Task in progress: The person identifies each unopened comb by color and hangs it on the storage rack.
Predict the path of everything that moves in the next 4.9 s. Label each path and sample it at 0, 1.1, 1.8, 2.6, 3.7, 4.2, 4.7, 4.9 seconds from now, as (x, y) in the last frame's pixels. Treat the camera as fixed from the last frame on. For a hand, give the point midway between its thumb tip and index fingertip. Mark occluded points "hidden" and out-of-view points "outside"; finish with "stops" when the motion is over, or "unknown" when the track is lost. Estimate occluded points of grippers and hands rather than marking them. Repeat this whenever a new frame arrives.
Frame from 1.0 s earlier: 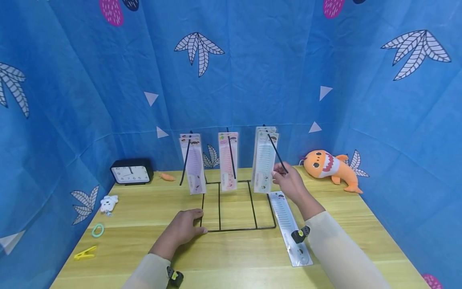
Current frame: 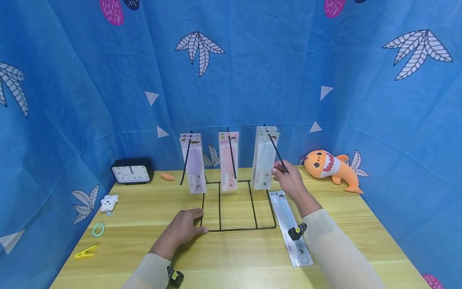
packaged light green comb: (289, 226) (289, 226) (289, 225) (298, 220) (299, 219) (301, 219) (305, 216) (308, 211)
right hand: (274, 168) (280, 201) (290, 225) (306, 225) (305, 223) (308, 221) (315, 214) (317, 208)

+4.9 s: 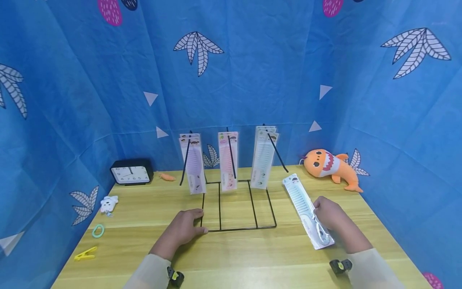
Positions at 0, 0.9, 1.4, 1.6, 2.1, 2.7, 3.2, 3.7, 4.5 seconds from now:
packaged light green comb: (308, 210) (314, 177) (302, 195) (298, 197) (287, 200) (281, 201) (278, 194) (273, 183) (269, 168)
right hand: (317, 207) (316, 188) (302, 199) (300, 201) (292, 208) (289, 209) (288, 202) (284, 190) (278, 176)

